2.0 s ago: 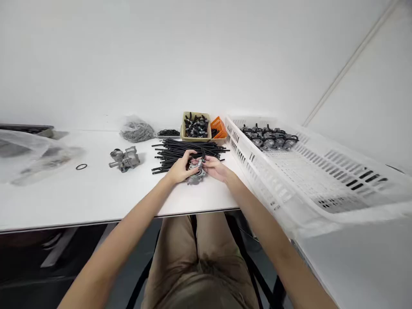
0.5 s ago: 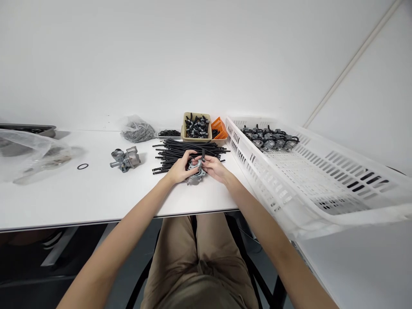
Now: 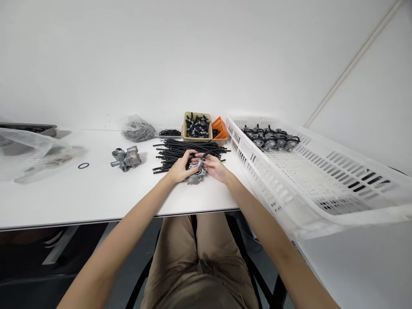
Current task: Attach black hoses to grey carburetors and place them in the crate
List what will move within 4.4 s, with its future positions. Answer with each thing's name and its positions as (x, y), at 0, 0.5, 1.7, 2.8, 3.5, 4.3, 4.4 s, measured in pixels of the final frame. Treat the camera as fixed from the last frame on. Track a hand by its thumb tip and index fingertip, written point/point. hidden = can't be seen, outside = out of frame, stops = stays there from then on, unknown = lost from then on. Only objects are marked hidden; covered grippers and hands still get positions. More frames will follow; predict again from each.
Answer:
left hand: (199, 168)/(198, 153) (200, 168)/(197, 153) (199, 167)/(197, 152) (198, 167)/(197, 152) (198, 168)/(197, 152) (192, 154)/(205, 165) (194, 157)/(205, 168)
right hand: (200, 161)/(199, 158) (200, 161)/(199, 158) (203, 155)/(205, 151) (199, 158)/(197, 152) (197, 161)/(196, 158) (190, 155)/(188, 154) (190, 160)/(187, 159)

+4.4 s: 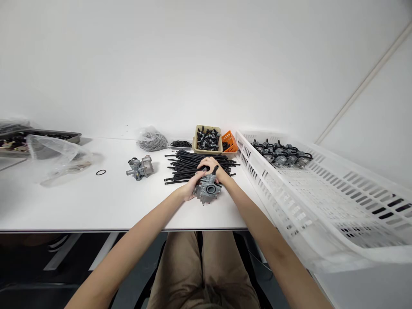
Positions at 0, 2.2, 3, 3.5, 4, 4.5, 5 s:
grey metal carburetor: (207, 189) (188, 164) (188, 164) (186, 162) (186, 163) (190, 163) (195, 168)
carburetor cap with black elbow: (214, 171) (179, 147) (179, 149) (175, 146) (176, 148) (181, 147) (193, 149)
black rubber hose: hidden (236, 162) (233, 189) (230, 178) (227, 186) (207, 150) (194, 153)
left hand: (207, 170)/(217, 181) (178, 154)/(190, 154) (170, 156)/(185, 155) (169, 156)/(185, 153) (169, 157)/(184, 155) (175, 155)/(189, 154) (182, 155)/(197, 159)
right hand: (201, 171)/(198, 170) (213, 159)/(212, 165) (197, 173)/(194, 171) (199, 168)/(201, 171) (199, 168)/(198, 172) (200, 166)/(206, 155) (203, 170)/(198, 157)

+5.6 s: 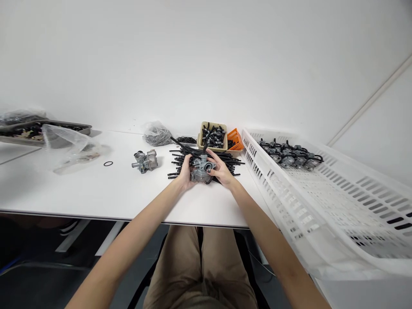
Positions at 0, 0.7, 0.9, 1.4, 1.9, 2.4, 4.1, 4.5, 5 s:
grey metal carburetor: (201, 169) (194, 160) (192, 157) (195, 160) (196, 161) (198, 161) outside (295, 159) (283, 160)
carburetor cap with black elbow: (204, 150) (198, 143) (195, 141) (198, 142) (198, 143) (200, 143) outside hidden hidden
black rubber hose: (192, 149) (203, 163) (199, 162) (201, 163) (202, 164) (203, 162) outside hidden hidden
left hand: (191, 153)/(202, 160) (196, 155)/(190, 150) (193, 155)/(187, 149) (195, 154)/(189, 151) (195, 154)/(191, 150) (196, 155)/(193, 150) (207, 169)/(208, 162) (207, 171)/(210, 166) (210, 174)/(213, 170)
right hand: (207, 171)/(206, 149) (209, 160)/(208, 158) (205, 167)/(204, 166) (206, 163)/(207, 163) (208, 163)/(209, 164) (206, 165)/(208, 158) outside (293, 165)/(292, 154) (283, 163)/(284, 153)

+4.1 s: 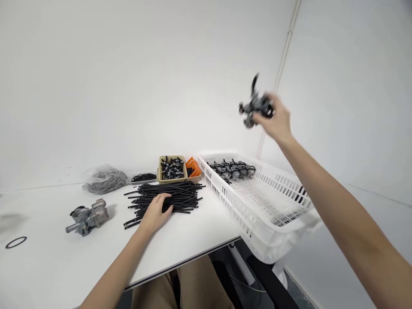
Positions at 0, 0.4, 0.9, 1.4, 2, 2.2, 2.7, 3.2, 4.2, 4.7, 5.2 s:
grey metal carburetor: (256, 109) (237, 175) (230, 178) (233, 182) stops
grey metal carburetor: (89, 218) (89, 218) (89, 218) (89, 218) (89, 218) (89, 218) (89, 218) (87, 223) (179, 216) (174, 212) (169, 210)
carburetor cap with black elbow: hidden hidden hidden hidden hidden hidden (189, 172) (190, 180) (187, 182) (186, 180) (176, 192)
left hand: (171, 204)/(171, 196) (172, 206)/(174, 200) (175, 209)/(177, 204) (173, 210)/(176, 205) (171, 212)/(175, 210) (172, 213)/(176, 211) (165, 208)/(168, 206) (66, 241)/(70, 235) (187, 209)/(182, 201) (179, 212)/(176, 200) (173, 205)/(169, 200)
right hand: (255, 117)/(262, 93) (239, 179)/(237, 171) (233, 180)/(232, 171) (236, 166)/(236, 162) (174, 178)/(177, 176) (173, 180)/(175, 177) (190, 172)/(189, 171) (191, 179)/(190, 178) (187, 182)/(190, 180) (183, 187)/(188, 181) (176, 196)/(175, 193)

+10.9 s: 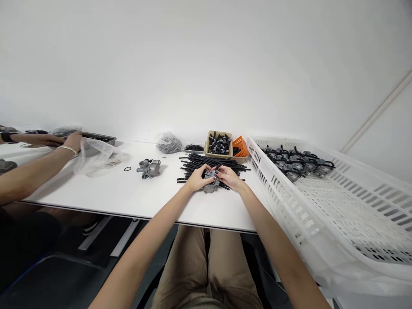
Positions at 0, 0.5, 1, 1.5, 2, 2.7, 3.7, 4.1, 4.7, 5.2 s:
grey metal carburetor: (210, 181) (210, 181) (211, 181) (211, 181) (211, 181) (212, 180) (186, 161) (181, 159) (181, 158) (193, 163)
carburetor cap with black elbow: (216, 169) (216, 169) (216, 167) (217, 168) (217, 168) (215, 167) (176, 146) (169, 144) (170, 143) (187, 145)
black rubber hose: hidden hidden hidden hidden hidden hidden hidden hidden (214, 157) (263, 154)
left hand: (214, 178)/(212, 172) (214, 178)/(212, 172) (214, 177)/(211, 171) (215, 178)/(212, 169) (214, 178)/(212, 169) (209, 169)/(212, 167) (174, 154)/(188, 154) (168, 154)/(182, 152) (169, 153)/(183, 151) (184, 154)/(194, 156)
right hand: (215, 173)/(213, 170) (214, 173)/(212, 171) (217, 169)/(214, 165) (217, 169)/(216, 168) (218, 170)/(217, 167) (213, 169)/(213, 169) (211, 180)/(210, 180) (211, 181)/(210, 180) (232, 161)/(229, 153) (250, 158)/(249, 155)

